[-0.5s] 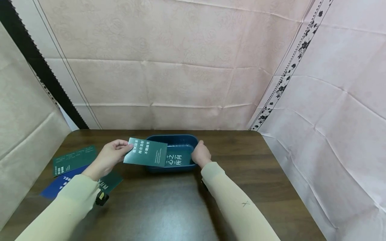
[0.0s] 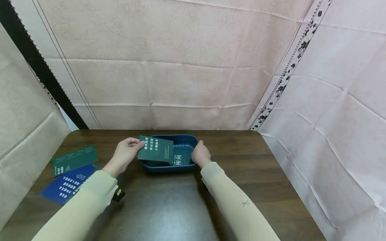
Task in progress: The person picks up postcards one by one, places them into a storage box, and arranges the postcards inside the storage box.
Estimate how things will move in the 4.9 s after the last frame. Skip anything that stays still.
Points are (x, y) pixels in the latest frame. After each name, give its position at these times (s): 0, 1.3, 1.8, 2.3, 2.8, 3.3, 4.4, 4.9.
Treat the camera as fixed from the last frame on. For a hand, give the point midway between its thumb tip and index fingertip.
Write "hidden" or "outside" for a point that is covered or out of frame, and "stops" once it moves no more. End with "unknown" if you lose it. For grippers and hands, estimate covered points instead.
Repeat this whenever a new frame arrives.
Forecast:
green postcard with three lines of text: (156, 149) (169, 156) stops
left hand: (141, 141) (156, 148) (158, 150) (160, 159) (160, 157) (162, 153) (99, 176) (93, 180)

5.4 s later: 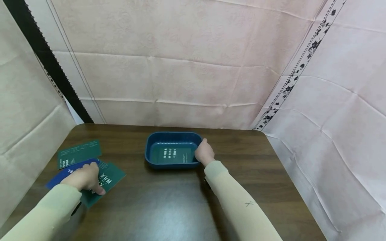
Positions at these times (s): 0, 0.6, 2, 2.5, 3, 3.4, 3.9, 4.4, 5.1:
green postcard with fine print and address lines: (80, 154) (80, 154) (83, 149) (83, 148) (82, 146) (82, 144) (81, 142) (106, 134) (154, 136)
left hand: (98, 180) (100, 181) (81, 160) (82, 160) (82, 160) (75, 152) (71, 147) (96, 142) (145, 142)

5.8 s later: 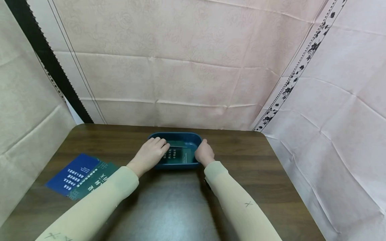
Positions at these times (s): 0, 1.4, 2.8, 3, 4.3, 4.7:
green postcard with fine print and address lines: (171, 147) (172, 155) stops
left hand: (165, 148) (165, 158) (126, 147) (110, 153) (71, 167) unknown

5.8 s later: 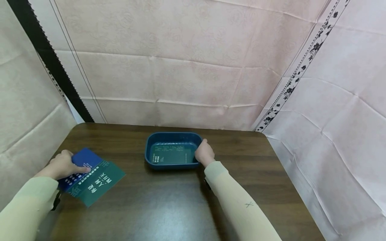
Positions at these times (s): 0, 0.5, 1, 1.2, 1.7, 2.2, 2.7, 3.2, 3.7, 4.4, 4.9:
blue postcard with white text: (78, 169) (79, 168) (83, 164) (89, 161) (107, 155) (119, 152) (130, 149) (143, 146) (157, 144) (167, 143) (170, 151)
left hand: (76, 162) (78, 158) (80, 151) (86, 147) (106, 140) (117, 138) (129, 135) (143, 134) (157, 130) (167, 133) (171, 141)

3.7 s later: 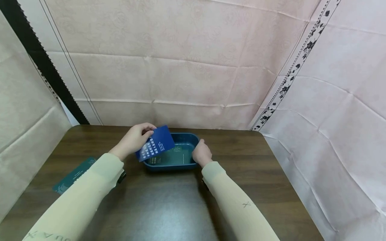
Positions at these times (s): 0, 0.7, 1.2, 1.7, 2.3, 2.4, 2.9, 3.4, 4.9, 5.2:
blue postcard with white text: (154, 143) (164, 144) (167, 152) (166, 154) (167, 155) (167, 155) (168, 156) stops
left hand: (154, 131) (164, 134) (168, 142) (164, 147) (164, 150) (164, 150) (164, 151) (164, 153) (148, 143) (126, 147)

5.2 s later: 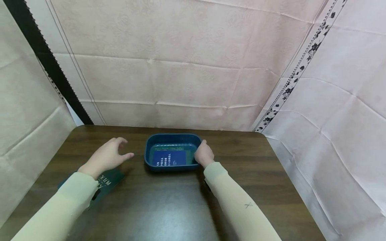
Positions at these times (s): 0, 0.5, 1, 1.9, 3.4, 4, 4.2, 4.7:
green patterned postcard with two lines of text: (64, 182) (64, 182) (64, 182) (82, 178) (84, 177) (85, 177) (87, 177) (91, 172)
left hand: (129, 148) (103, 159) (88, 164) (84, 170) (85, 166) (82, 162) (83, 162) (92, 155)

